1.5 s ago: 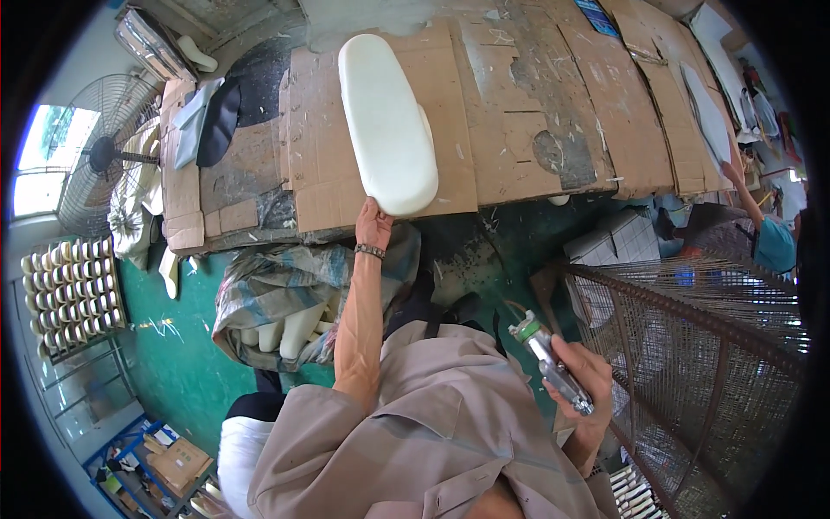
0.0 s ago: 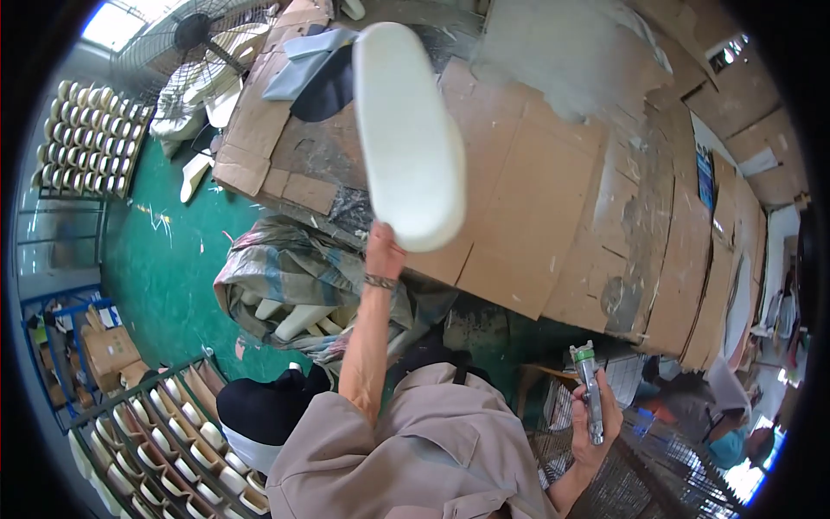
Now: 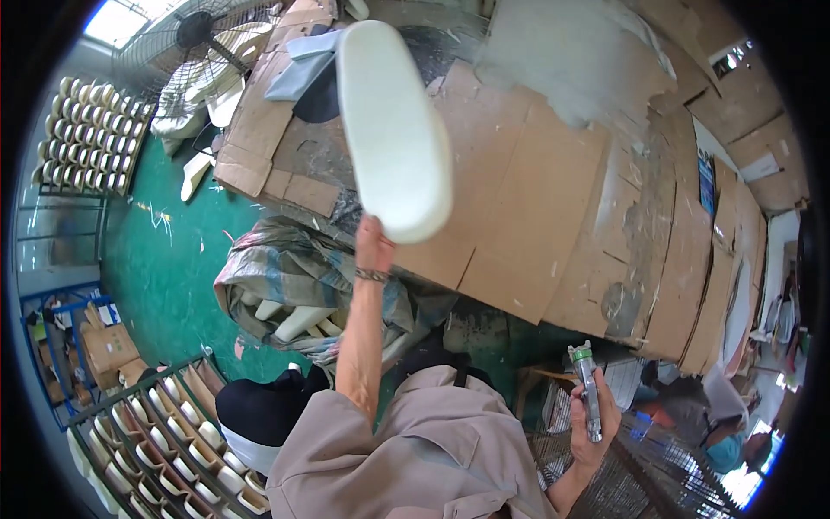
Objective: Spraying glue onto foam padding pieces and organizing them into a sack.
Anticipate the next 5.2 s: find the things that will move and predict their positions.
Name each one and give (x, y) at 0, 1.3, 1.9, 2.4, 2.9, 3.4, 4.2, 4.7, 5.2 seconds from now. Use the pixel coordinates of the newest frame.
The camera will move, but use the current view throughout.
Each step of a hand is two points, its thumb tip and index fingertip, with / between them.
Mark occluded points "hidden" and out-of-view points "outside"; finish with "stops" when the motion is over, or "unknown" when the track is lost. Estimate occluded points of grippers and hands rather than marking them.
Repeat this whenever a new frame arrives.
metal glue spray gun: (587, 387) (603, 235) (596, 241) stops
striped woven sack: (305, 288) (311, 301) (350, 313) (375, 347) (381, 375) (380, 358) (351, 302) stops
white foam seat pad: (394, 132) (327, 131) (327, 131) (327, 131) (327, 131) (327, 131) hidden hidden hidden
stack of white foam pads: hidden hidden (344, 325) (354, 335) (366, 337) (360, 318) (416, 219) (389, 144) (499, 20)
left hand: (375, 214)/(381, 199) (387, 321)/(385, 318) (373, 363)/(360, 350) (407, 395)/(397, 399) (405, 433)/(398, 436) (387, 438)/(380, 443) (235, 323)/(271, 255) (336, 188)/(347, 165) unknown
right hand: (578, 402)/(599, 371) (595, 247)/(611, 231) (367, 337)/(359, 328) (376, 332)/(376, 322) (392, 338)/(367, 318) (390, 319)/(366, 295) (423, 206)/(397, 193) (431, 134)/(449, 91) (714, 40)/outside

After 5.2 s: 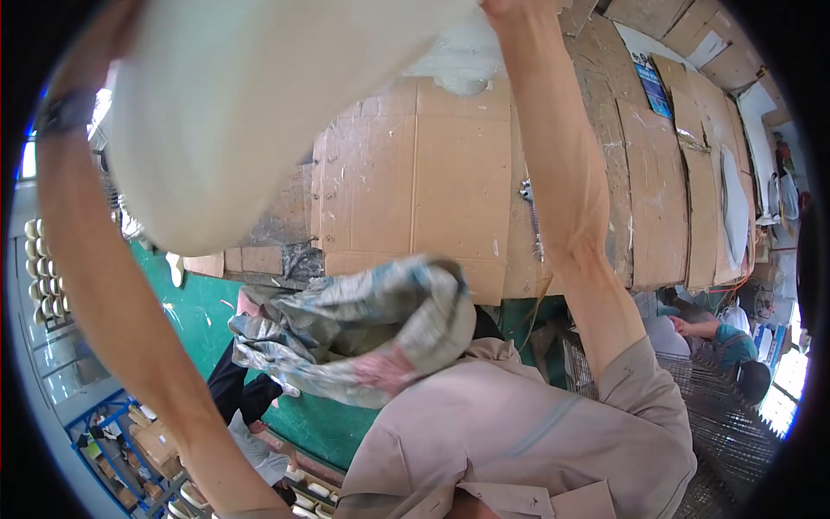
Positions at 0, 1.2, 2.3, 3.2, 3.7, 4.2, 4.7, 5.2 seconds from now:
striped woven sack: (353, 331) (359, 338) (356, 349) (347, 344) (342, 347) (318, 330) (325, 323) (318, 344)
stack of white foam pads: (259, 97) (451, 151) stops
white foam seat pad: hidden hidden hidden (315, 338) (314, 345) (297, 382) (305, 399) (314, 361)
white foam seat pad: hidden hidden hidden (291, 334) (288, 335) (277, 363) (274, 368) (277, 315)
right hand: outside (351, 309)/(345, 306) (387, 309)/(392, 307) (342, 323)/(327, 300) (339, 324)/(316, 308) (328, 376)/(306, 361) (361, 401)/(337, 380) (396, 391)/(387, 346)

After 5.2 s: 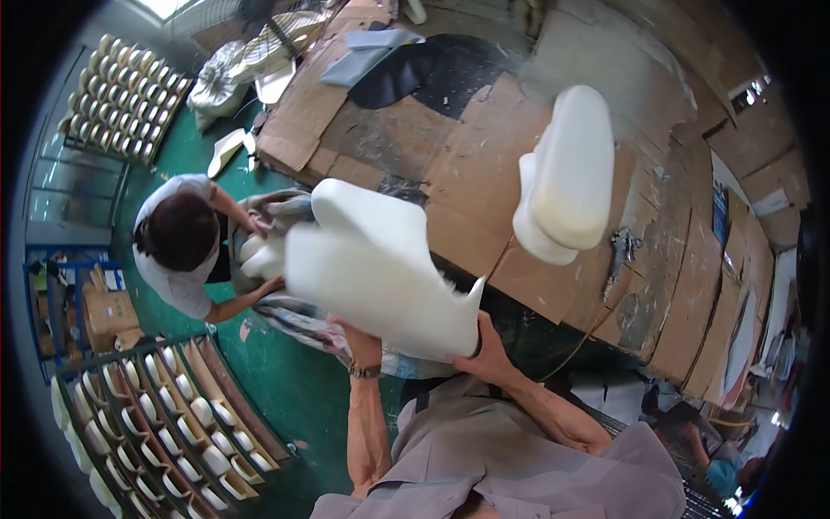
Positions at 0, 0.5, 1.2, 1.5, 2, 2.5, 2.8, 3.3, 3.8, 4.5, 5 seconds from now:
metal glue spray gun: (622, 253) (622, 253) (622, 253) (622, 253) (622, 253) (622, 253) (622, 253) (634, 266) (655, 397) (620, 419) (596, 447)
white foam seat pad: (379, 292) (449, 242) (611, 121) (663, 177) (641, 177) (628, 172) (645, 177) (629, 175) (621, 185) (614, 187) (608, 190)
white foam seat pad: (376, 223) (373, 218) (506, 108) (577, 60) (587, 120) (591, 164) stops
left hand: (324, 316)/(360, 285) (391, 252)/(383, 267) (516, 122)/(491, 108) (567, 124)/(537, 101) (555, 146)/(536, 124) (497, 140)/(510, 150) (548, 211)/(519, 187) (536, 217)/(514, 195) (524, 246)/(529, 241) stops
right hand: (453, 359)/(465, 310) (471, 317)/(468, 281) (561, 290)/(586, 223) (627, 268)/(641, 229) (636, 216)/(623, 204) (598, 206)/(606, 201) (603, 242)/(623, 236) (625, 281)/(631, 284) (631, 406)/(654, 381) (596, 429)/(649, 399) (576, 458)/(624, 431)

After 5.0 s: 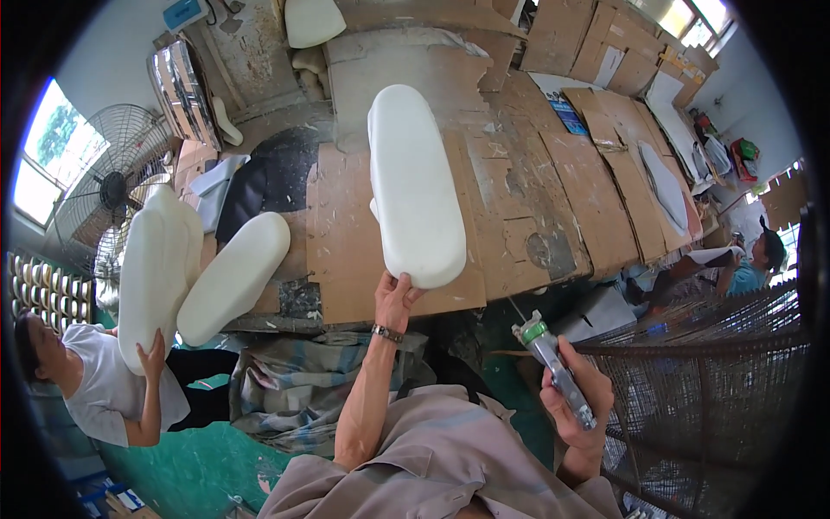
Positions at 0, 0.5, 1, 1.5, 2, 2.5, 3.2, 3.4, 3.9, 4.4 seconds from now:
metal glue spray gun: (554, 366) (562, 427) (588, 435) (611, 382) (566, 316) (536, 291) (558, 308) (562, 317) (576, 346) (581, 365)
white foam seat pad: (416, 186) (423, 201) (435, 206) (437, 196) (329, 134) (280, 147) stops
white foam seat pad: (423, 169) (423, 169) (423, 169) (423, 169) (423, 169) (423, 169) (414, 183) stops
left hand: (404, 272)/(407, 264) (399, 269)/(405, 260) (392, 269)/(398, 264) (391, 271)/(402, 257) (346, 216)/(351, 197) (278, 195)/(287, 195) (412, 245)/(391, 234) (412, 255)/(390, 241) (402, 252)/(392, 243) (402, 260)/(402, 252)
right hand: (542, 387)/(563, 337) (544, 445)/(571, 406) (585, 450)/(598, 410) (597, 401)/(616, 360) (561, 337)/(571, 293) (530, 321)/(542, 275) (549, 329)/(567, 278) (556, 338)/(570, 291) (567, 369)/(581, 323) (578, 387)/(588, 344)

